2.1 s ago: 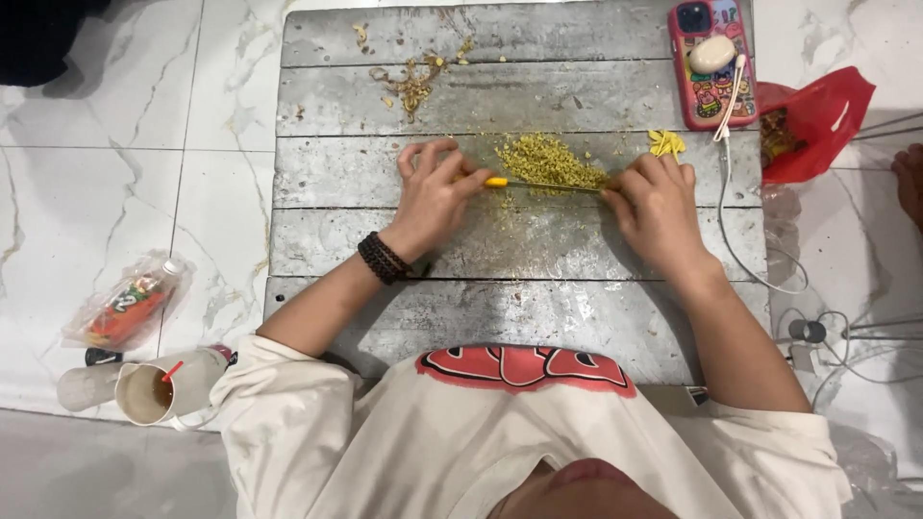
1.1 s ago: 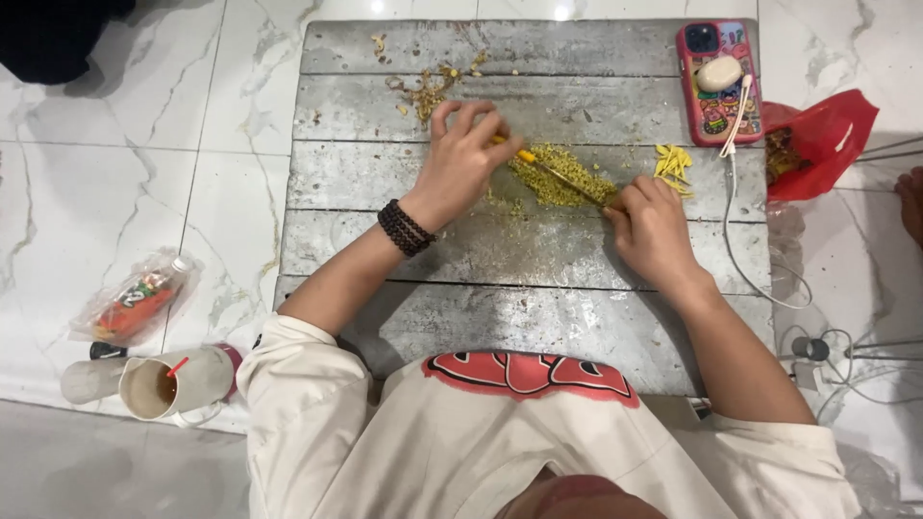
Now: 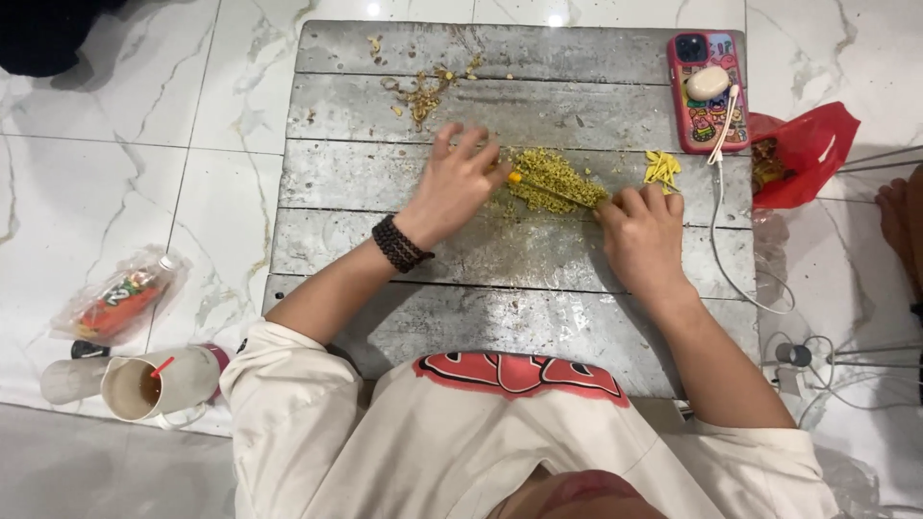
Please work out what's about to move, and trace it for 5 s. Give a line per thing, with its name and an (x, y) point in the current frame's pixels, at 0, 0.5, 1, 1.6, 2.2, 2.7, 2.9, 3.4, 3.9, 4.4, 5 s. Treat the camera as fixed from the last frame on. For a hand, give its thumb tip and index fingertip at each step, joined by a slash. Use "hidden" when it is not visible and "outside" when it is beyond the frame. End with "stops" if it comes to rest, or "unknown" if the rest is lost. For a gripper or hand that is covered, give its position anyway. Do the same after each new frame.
left hand: (495, 169)/(502, 168) (500, 161)/(508, 162) (501, 160)/(513, 151) (495, 165)/(507, 158) (503, 158)/(516, 150) (499, 171)/(510, 157) (506, 164)/(515, 156) (503, 159)/(513, 164) (501, 171)/(509, 171) (502, 173)/(511, 174) (511, 165)/(517, 165)

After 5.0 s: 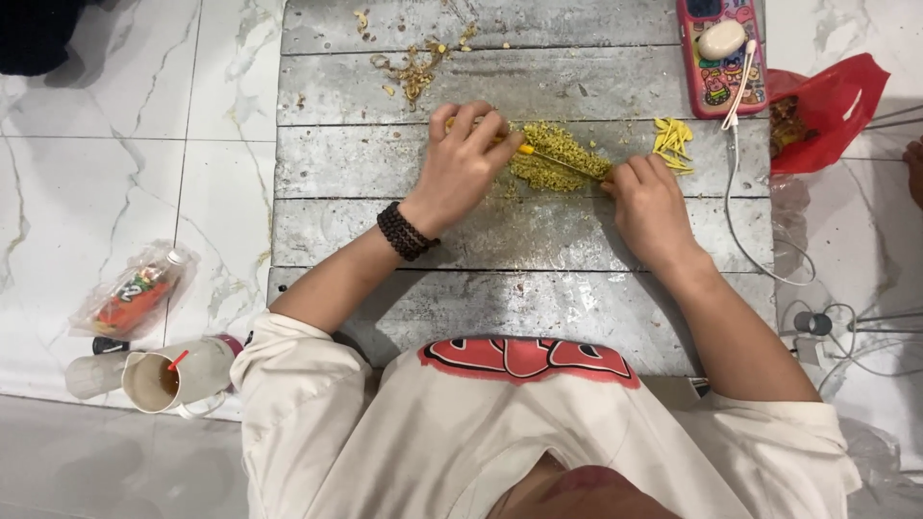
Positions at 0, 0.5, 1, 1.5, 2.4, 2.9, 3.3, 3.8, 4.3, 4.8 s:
yellow-handled knife: (535, 153) (535, 153) (534, 149) (533, 149) (531, 158) (531, 157) (537, 153) (530, 157) (531, 143) (538, 130)
left hand: (509, 140)/(515, 140) (511, 138)/(515, 141) (509, 137)/(517, 131) (506, 146)/(521, 132) (505, 143)/(510, 145) (500, 145)/(508, 146) (512, 142)/(517, 141) (507, 147)/(513, 144) (504, 129)/(512, 131) (504, 117)/(521, 112)

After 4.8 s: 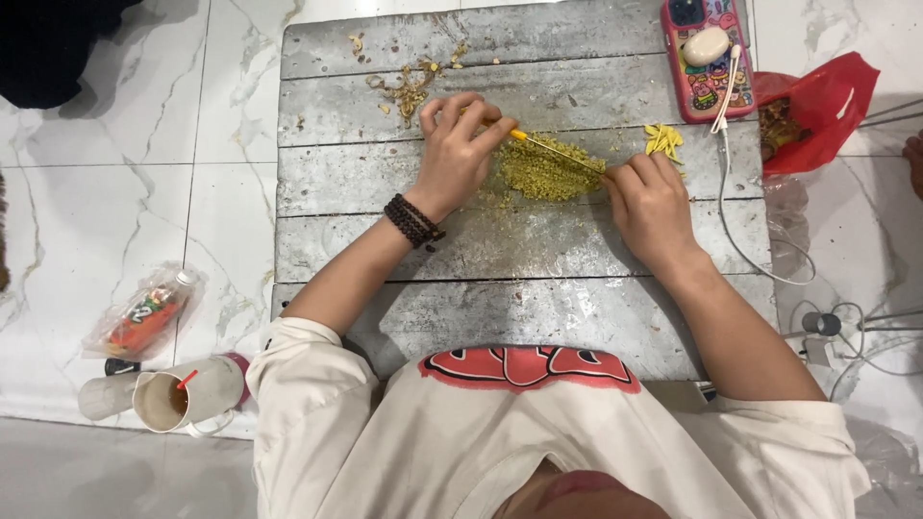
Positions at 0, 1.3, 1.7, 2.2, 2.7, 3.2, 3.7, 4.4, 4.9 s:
yellow-handled knife: (531, 140) (528, 158) (532, 149) (528, 155) (527, 164) (526, 164) (533, 165) (529, 166) (526, 168)
left hand: (497, 129)/(513, 123) (507, 161)/(516, 145) (512, 140)/(521, 132) (502, 143)/(514, 145) (496, 151)/(509, 155) (496, 153)/(504, 156) (509, 156)/(511, 157) (505, 157)/(511, 159) (508, 165)/(511, 157)
right hand: (609, 179)/(609, 174) (612, 186)/(611, 188) stops

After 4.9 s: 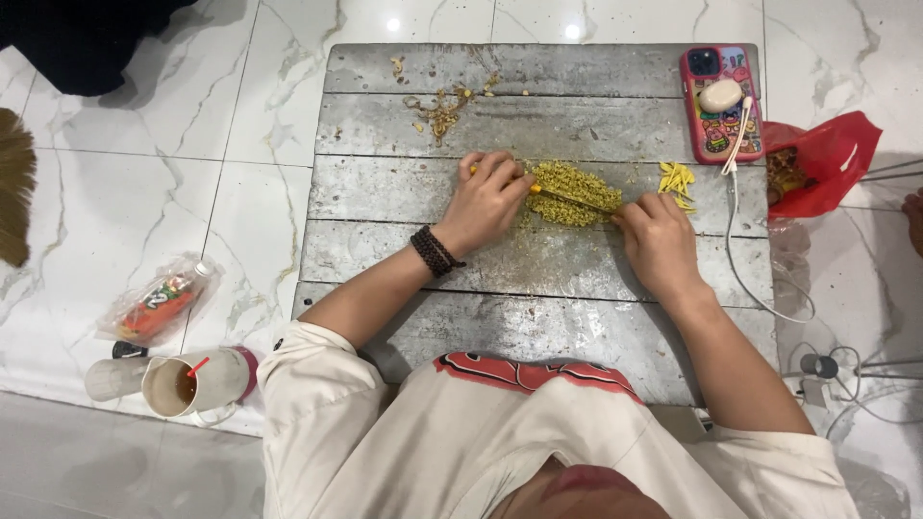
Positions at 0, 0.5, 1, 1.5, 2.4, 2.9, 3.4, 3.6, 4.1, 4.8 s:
yellow-handled knife: (544, 192) (546, 193) (544, 192) (545, 193) (511, 165) (512, 183) (532, 196) (534, 202) (538, 196) (540, 196)
left hand: (527, 188)/(531, 181) (529, 190)/(533, 183) (529, 192)/(533, 184) (529, 191)/(534, 182) (484, 171)/(491, 164) (485, 205)/(509, 186) (500, 197)/(520, 185) (502, 200)/(524, 190) (517, 189)/(526, 189) (518, 188)/(529, 188)
right hand: (617, 219)/(623, 220) (617, 219)/(620, 221) (614, 219)/(619, 220) (617, 218)/(621, 217) (623, 215)/(620, 199) (610, 220)/(603, 213) (626, 211)/(625, 204) (627, 208)/(631, 196) (619, 211)/(628, 211) (619, 217)/(629, 217)

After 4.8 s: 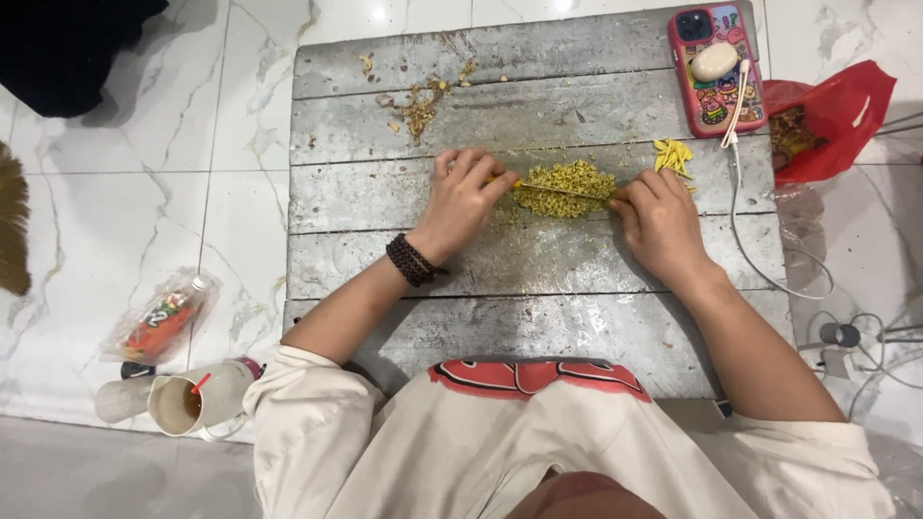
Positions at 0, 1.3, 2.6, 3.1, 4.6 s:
left hand: (501, 180)/(514, 179) (316, 199)/(330, 200) (638, 497)/(694, 502) (495, 189)/(505, 177) (512, 171)/(512, 170)

